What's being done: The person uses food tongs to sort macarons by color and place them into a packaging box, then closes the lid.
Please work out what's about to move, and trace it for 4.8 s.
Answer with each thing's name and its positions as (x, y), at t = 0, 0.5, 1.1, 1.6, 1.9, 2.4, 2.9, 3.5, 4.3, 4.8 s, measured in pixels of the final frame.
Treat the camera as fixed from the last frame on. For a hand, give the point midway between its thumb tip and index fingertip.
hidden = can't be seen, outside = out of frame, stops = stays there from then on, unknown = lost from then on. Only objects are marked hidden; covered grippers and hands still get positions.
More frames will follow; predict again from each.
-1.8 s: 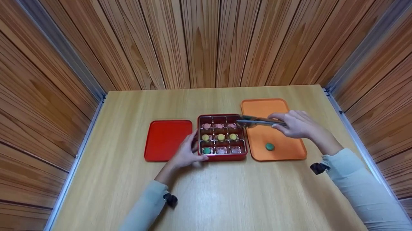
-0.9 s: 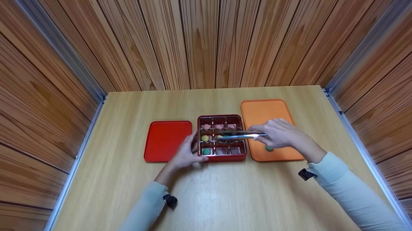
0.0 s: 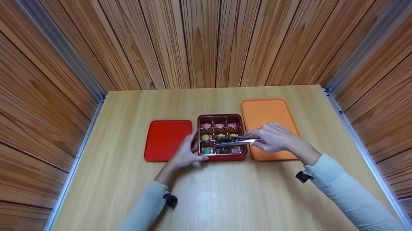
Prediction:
metal food tongs: (242, 141) (243, 138) (266, 134) (280, 137) (287, 140) (289, 143) (289, 141) (289, 140) (274, 132) (262, 134)
green macaron: (224, 141) (222, 150) stops
right hand: (251, 141) (255, 139) (274, 137) (290, 139) (297, 143) (298, 145) (298, 145) (298, 143) (285, 137) (274, 137)

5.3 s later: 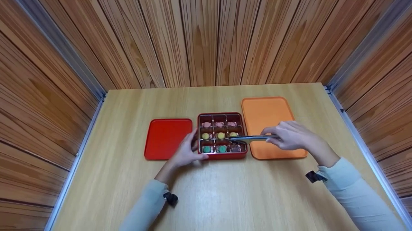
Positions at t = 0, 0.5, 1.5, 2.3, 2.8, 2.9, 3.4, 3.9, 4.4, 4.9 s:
metal food tongs: (256, 137) (255, 138) (267, 128) (293, 123) (304, 114) (308, 112) (313, 115) (312, 117) (313, 120) (314, 122)
right hand: (268, 140) (267, 141) (278, 132) (303, 128) (313, 120) (316, 118) (321, 119) (320, 121) (319, 126) (321, 123)

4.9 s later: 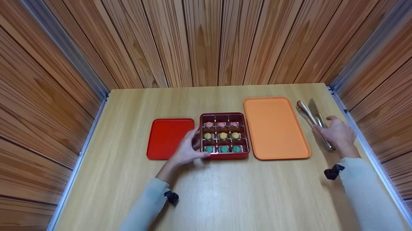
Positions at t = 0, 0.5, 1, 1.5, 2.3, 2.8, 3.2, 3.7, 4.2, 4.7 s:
left hand: (208, 139) (202, 131) (188, 126) (167, 127) (147, 141) (150, 141) (154, 143) (156, 145) (156, 147) (157, 151)
right hand: (324, 123) (314, 108) (275, 101) (242, 103) (203, 108) (186, 111) (180, 117) (179, 122) (179, 127) (179, 131)

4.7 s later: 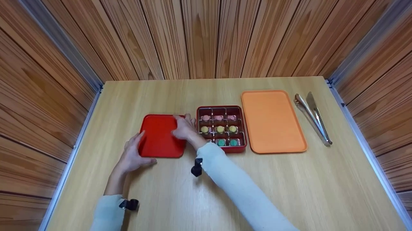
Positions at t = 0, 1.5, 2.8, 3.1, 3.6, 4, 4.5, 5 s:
red square box lid: (163, 136) (160, 135) (182, 120) (189, 118) (204, 116) (214, 117) (216, 120) (219, 123)
left hand: (153, 145) (150, 143) (175, 133) (182, 130) (195, 128) (204, 127) (198, 116) (200, 114)
right hand: (176, 124) (176, 127) (199, 111) (207, 110) (220, 108) (229, 107) (230, 106) (233, 103)

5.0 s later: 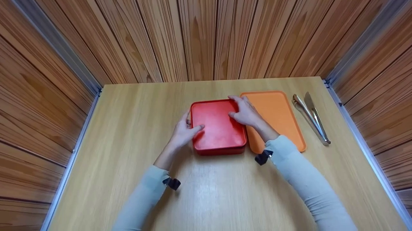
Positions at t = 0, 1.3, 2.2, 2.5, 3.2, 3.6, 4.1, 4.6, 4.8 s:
red square box lid: (218, 125) (218, 107) (218, 109) (218, 113) (220, 122) (220, 126) stops
left hand: (199, 116) (199, 105) (205, 110) (206, 116) (207, 128) (208, 135) stops
right hand: (232, 105) (240, 93) (242, 107) (241, 114) (237, 131) (236, 143) (236, 133) (233, 127) (232, 128)

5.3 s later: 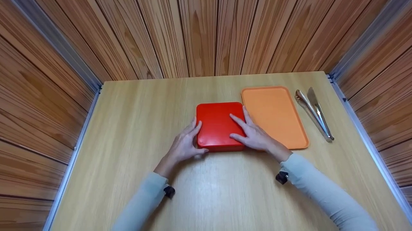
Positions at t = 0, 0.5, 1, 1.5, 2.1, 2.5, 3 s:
left hand: (208, 135) (209, 124) (213, 119) (213, 119) (212, 112) stops
right hand: (233, 126) (233, 122) (228, 118) (228, 118) (228, 113) stops

